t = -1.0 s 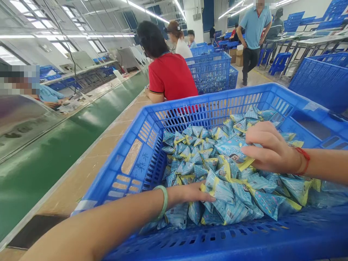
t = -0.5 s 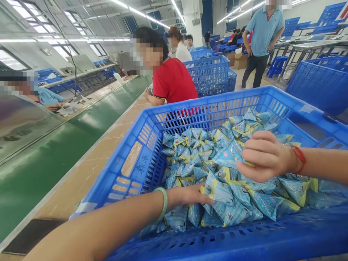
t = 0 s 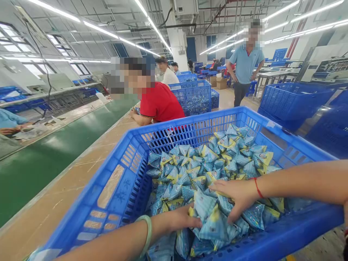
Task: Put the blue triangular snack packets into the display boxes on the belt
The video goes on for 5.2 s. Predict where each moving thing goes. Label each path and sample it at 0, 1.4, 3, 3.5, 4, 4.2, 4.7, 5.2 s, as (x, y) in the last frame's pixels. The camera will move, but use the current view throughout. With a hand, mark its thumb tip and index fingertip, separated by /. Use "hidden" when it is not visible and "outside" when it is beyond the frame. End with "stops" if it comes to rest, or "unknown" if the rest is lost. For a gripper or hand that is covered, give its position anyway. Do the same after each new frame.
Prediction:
bunch of blue triangular snack packets: (213, 217) (216, 218) (215, 212) (218, 217) (218, 215) (215, 209) (199, 163) hidden
left hand: (203, 230)/(210, 208) (205, 244)/(214, 216) unknown
right hand: (234, 239)/(208, 190) (239, 225)/(215, 188) (226, 201)/(217, 185) (235, 210)/(218, 188) (232, 221)/(218, 188) (231, 224)/(212, 183) (204, 187)/(197, 170) unknown

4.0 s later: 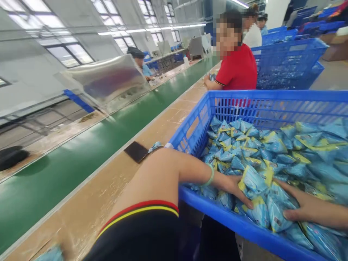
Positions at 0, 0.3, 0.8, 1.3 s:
bunch of blue triangular snack packets: (264, 197) (266, 191) (283, 141) (118, 120)
left hand: (252, 216)/(255, 199) (256, 208)/(258, 193) (283, 161)/(280, 145) (115, 151)/(139, 137)
right hand: (280, 213)/(268, 177) (282, 216)/(267, 170) (282, 168)/(271, 148) unknown

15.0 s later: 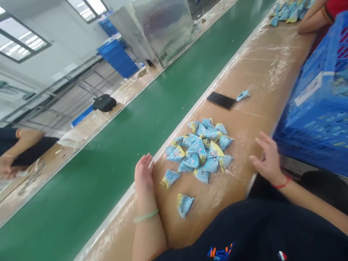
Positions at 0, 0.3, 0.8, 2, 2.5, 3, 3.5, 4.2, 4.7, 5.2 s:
blue triangular snack packet: hidden hidden hidden (259, 127) (257, 121) (265, 112) (259, 113) (255, 128) stops
blue triangular snack packet: hidden (221, 129) (221, 129) (221, 129) (221, 129) (221, 129) (221, 129) (221, 127) (252, 122) (247, 116)
left hand: (143, 160)/(146, 154) (158, 159)/(158, 156) (169, 161)/(165, 150) stops
right hand: (250, 156)/(254, 138) (291, 161)/(293, 159) (253, 143)/(253, 139) (264, 133)/(279, 116) (259, 126)/(263, 114) (268, 118)/(268, 122) (262, 118)/(264, 125) (217, 127)/(219, 122) (253, 127)/(253, 126) (257, 123)/(251, 119)

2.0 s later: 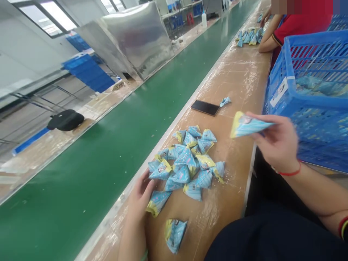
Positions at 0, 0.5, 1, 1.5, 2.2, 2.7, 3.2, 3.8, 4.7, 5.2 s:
blue triangular snack packet: (249, 125) (244, 122) (249, 114) (244, 115) (242, 130) stops
blue triangular snack packet: (209, 136) (209, 136) (209, 136) (209, 136) (209, 134) (239, 125) (233, 120) stops
blue triangular snack packet: hidden hidden hidden (206, 146) (206, 146) (206, 146) (206, 146) (212, 131) (231, 151) (231, 151)
blue triangular snack packet: (219, 170) (219, 170) (219, 170) (219, 170) (219, 170) (219, 170) (219, 170) (219, 170) (221, 174) (253, 169)
right hand: (253, 133)/(265, 113) (246, 127)/(248, 116) (253, 120)/(253, 124) (247, 120)/(250, 127) (205, 135)/(207, 129) (241, 129)/(240, 128) (243, 126)/(237, 122) (211, 141)/(211, 127) (221, 184)/(216, 167) (246, 181)/(246, 162)

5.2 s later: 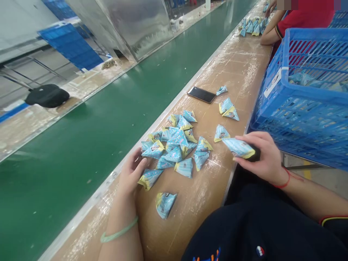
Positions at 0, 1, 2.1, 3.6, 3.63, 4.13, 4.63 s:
bunch of blue triangular snack packets: (173, 147) (176, 167) (173, 180) stops
second bunch of blue triangular snack packets: (177, 137) (177, 162) (176, 186) stops
blue triangular snack packet: (231, 114) (231, 114) (231, 114) (198, 111) (198, 112) (201, 113) (201, 113)
blue triangular snack packet: (226, 106) (226, 106) (226, 106) (197, 107) (197, 105) (201, 105) (201, 105)
blue triangular snack packet: (221, 133) (220, 131) (183, 100) (182, 97) stops
blue triangular snack packet: (238, 148) (219, 142) (180, 110) (178, 100) (177, 100) (175, 105) (175, 105)
left hand: (146, 157)/(140, 147) (191, 149)/(190, 142) (166, 141)/(168, 134) (183, 100)/(182, 91) (182, 99)/(181, 88) (107, 162)/(81, 147) (108, 199)/(100, 189)
right hand: (231, 158)/(232, 141) (216, 152)/(216, 140) (175, 117)/(176, 105) (188, 109)/(193, 94) (191, 105)/(195, 93) (203, 99)/(202, 95) (207, 128)/(200, 121)

